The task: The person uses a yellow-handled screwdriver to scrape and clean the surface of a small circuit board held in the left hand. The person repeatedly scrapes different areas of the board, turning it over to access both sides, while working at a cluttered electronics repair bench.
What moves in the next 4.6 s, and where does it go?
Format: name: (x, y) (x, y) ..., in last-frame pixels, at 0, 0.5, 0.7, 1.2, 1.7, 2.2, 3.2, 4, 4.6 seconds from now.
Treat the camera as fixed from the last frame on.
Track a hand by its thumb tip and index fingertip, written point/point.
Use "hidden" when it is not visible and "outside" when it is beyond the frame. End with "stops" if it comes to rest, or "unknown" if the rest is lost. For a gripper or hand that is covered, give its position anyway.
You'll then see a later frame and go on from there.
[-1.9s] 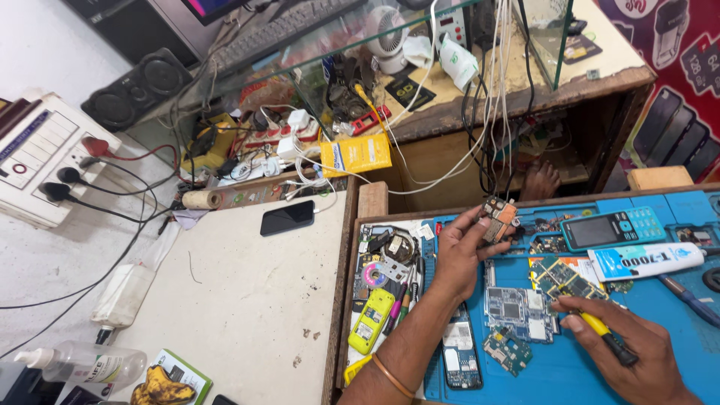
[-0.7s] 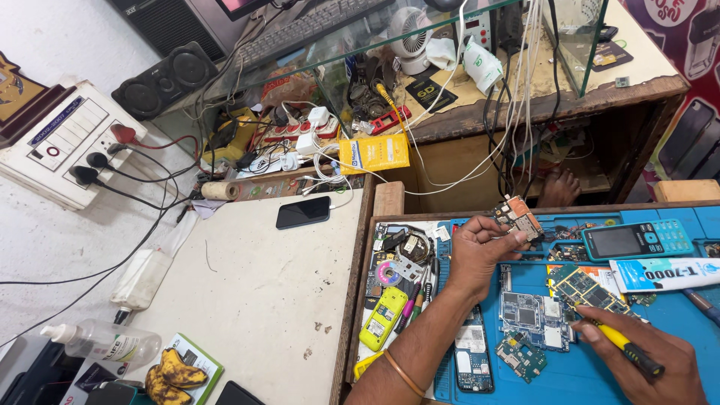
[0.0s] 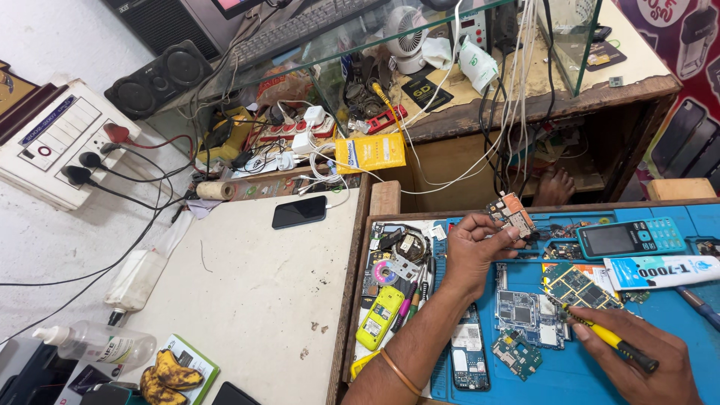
small circuit board with copper shield: (511, 217) (513, 217) (513, 216) (521, 220) (526, 228) (584, 286) (576, 290) stops
yellow and black screwdriver: (609, 337) (609, 338) (609, 339) (609, 339) (615, 333) (634, 324) (624, 328) stops
left hand: (512, 230)/(500, 225) (514, 230)/(500, 222) (514, 232)/(496, 209) (519, 232)/(510, 210) (520, 237)/(520, 224) (567, 291)/(561, 284) (567, 288)/(566, 284) (561, 278)/(564, 275) (561, 276)/(564, 276)
right hand: (580, 333)/(579, 314) (581, 334)/(579, 314) (581, 336)/(580, 313) (583, 339)/(580, 310) (589, 332)/(588, 308) (605, 319)/(604, 302) (597, 325)/(593, 309) (602, 320)/(595, 303) (602, 320)/(596, 304)

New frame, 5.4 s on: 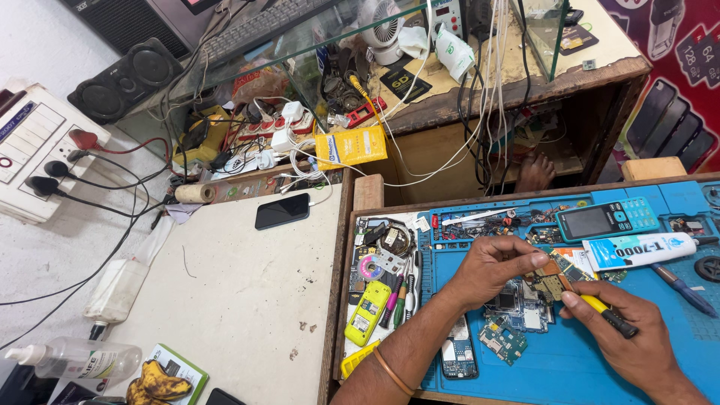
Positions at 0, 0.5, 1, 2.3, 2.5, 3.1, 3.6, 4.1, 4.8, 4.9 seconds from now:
small circuit board with copper shield: (548, 280) (548, 281) (547, 280) (551, 276) (551, 277) (553, 275) (559, 273) (564, 262) (540, 287) (535, 294)
yellow and black screwdriver: (597, 306) (597, 307) (597, 307) (603, 304) (601, 305) (601, 304) (608, 304) (612, 300) (587, 312) (585, 306)
left hand: (539, 260)/(540, 266) (538, 262)/(540, 257) (537, 261)/(537, 263) (539, 260)/(535, 264) (537, 260)/(536, 261) (540, 259)/(535, 263) (540, 259)/(534, 266) (544, 272)/(540, 266) (524, 280)/(528, 276) (523, 283)/(525, 285)
right hand: (572, 305)/(566, 292) (572, 306)/(565, 293) (571, 307)/(566, 294) (577, 301)/(572, 289) (575, 303)/(570, 292) (575, 303)/(569, 292) (583, 302)/(577, 288) (586, 294)/(576, 290) (562, 313)/(549, 301) (564, 308)/(552, 300)

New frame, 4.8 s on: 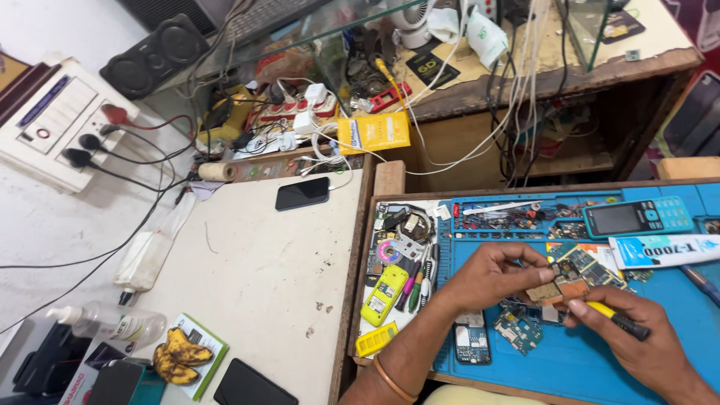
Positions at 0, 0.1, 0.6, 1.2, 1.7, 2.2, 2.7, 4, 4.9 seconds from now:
small circuit board with copper shield: (559, 285) (554, 291) (560, 281) (519, 290) (523, 292) (527, 296) (523, 321) (534, 300) (524, 279)
yellow and black screwdriver: (606, 313) (605, 306) (611, 300) (573, 304) (581, 310) (583, 314) (578, 326) (587, 323) (586, 333)
left hand: (544, 276)/(548, 272) (543, 279)/(545, 281) (544, 285)/(548, 266) (503, 298)/(502, 287) (505, 299)/(506, 287) (510, 301)/(510, 295) (491, 310)/(506, 306) (510, 306)/(511, 299) (501, 283)/(504, 270)
right hand: (580, 312)/(568, 300) (582, 307)/(570, 298) (586, 289)/(573, 286) (550, 298)/(543, 293) (556, 302)/(549, 298) (557, 313)/(552, 304) (557, 335)/(552, 315) (559, 318)/(558, 308) (568, 328)/(560, 308)

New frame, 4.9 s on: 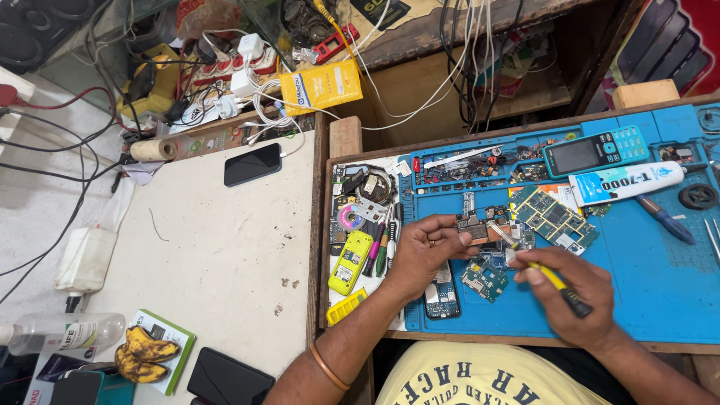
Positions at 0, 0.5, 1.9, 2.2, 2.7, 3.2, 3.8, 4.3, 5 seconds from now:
small circuit board with copper shield: (486, 228) (483, 228) (480, 222) (477, 217) (477, 218) (477, 218) (474, 216) (472, 216) (465, 227)
yellow and black screwdriver: (548, 275) (535, 273) (539, 272) (534, 278) (541, 273) (551, 261) (553, 263) (541, 256) (537, 263)
left hand: (464, 237)/(466, 223) (463, 237)/(464, 227) (459, 232)/(460, 223) (455, 227)/(455, 219) (446, 220)/(458, 221) (447, 221)/(459, 221) (444, 217)/(451, 218) (447, 220)/(454, 215) (460, 236)/(451, 225)
right hand: (530, 272)/(522, 253) (517, 274)/(511, 250) (520, 272)/(517, 245) (515, 277)/(511, 251) (523, 273)/(517, 247) (536, 262)/(522, 243) (539, 262)/(527, 243) (529, 254)/(517, 236) (523, 265)/(510, 245)

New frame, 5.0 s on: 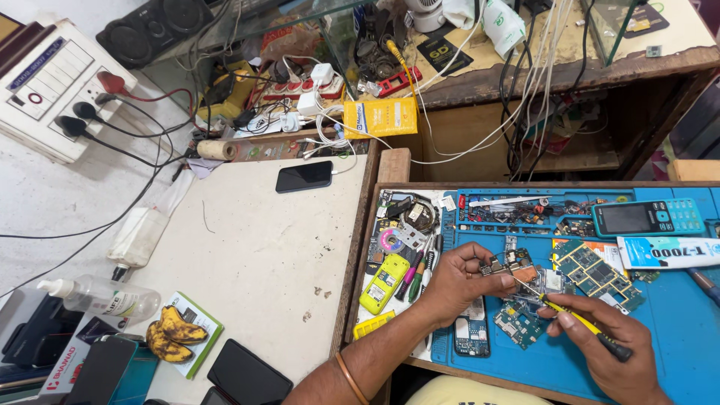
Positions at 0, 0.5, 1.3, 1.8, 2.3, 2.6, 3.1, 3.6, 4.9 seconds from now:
small circuit board with copper shield: (510, 270) (516, 271) (518, 278) (519, 281) (527, 288) (516, 273) (516, 285) (517, 290) (511, 297)
yellow and black screwdriver: (581, 321) (590, 319) (600, 323) (594, 321) (594, 333) (613, 332) (598, 335) (611, 324) (604, 321)
left hand: (504, 277)/(495, 266) (505, 280)/(512, 271) (503, 283)/(513, 278) (503, 286)/(512, 280) (510, 289)/(518, 287) (503, 278)/(510, 276) (509, 293)/(515, 286) (511, 304)/(515, 295) (511, 304)/(514, 296)
right hand: (565, 320)/(553, 298) (579, 318)/(561, 299) (585, 319)/(567, 303) (590, 315)/(567, 304) (590, 324)/(564, 318) (591, 325)/(579, 305) (579, 327)/(569, 308) (591, 316)/(583, 324) (583, 317)/(577, 320)

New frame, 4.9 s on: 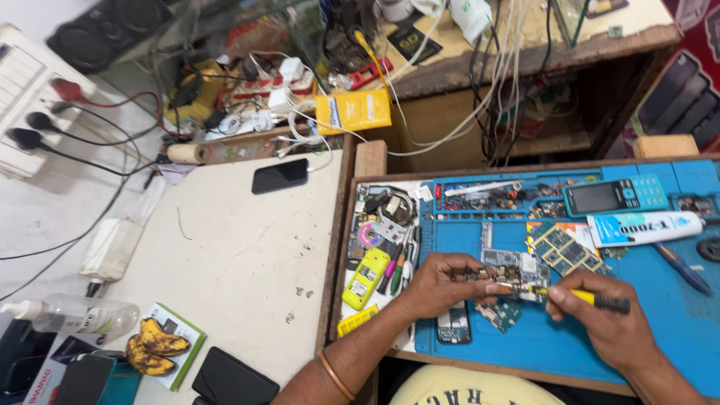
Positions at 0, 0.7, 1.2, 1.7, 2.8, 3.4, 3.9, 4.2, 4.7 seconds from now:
small circuit board with copper shield: (489, 280) (500, 281) (499, 290) (499, 295) (503, 304) (505, 309) (504, 308) (512, 304) (508, 293)
yellow and black screwdriver: (577, 296) (583, 296) (580, 293) (580, 295) (578, 296) (577, 295) (582, 296) (591, 295) (583, 316)
left hand: (489, 287)/(492, 279) (488, 290)/(497, 281) (490, 299)/(500, 288) (491, 302)/(499, 293) (496, 313)/(503, 303) (504, 302)/(505, 303) (504, 298)/(507, 303) (507, 293)/(501, 310) (509, 287)/(501, 298)
right hand: (558, 294)/(552, 298) (560, 292)/(555, 301) (561, 289)/(556, 301) (563, 291)/(556, 302) (557, 290)/(554, 310) (557, 293)/(553, 309) (560, 296)/(555, 309) (572, 292)/(564, 305) (558, 312)/(561, 311)

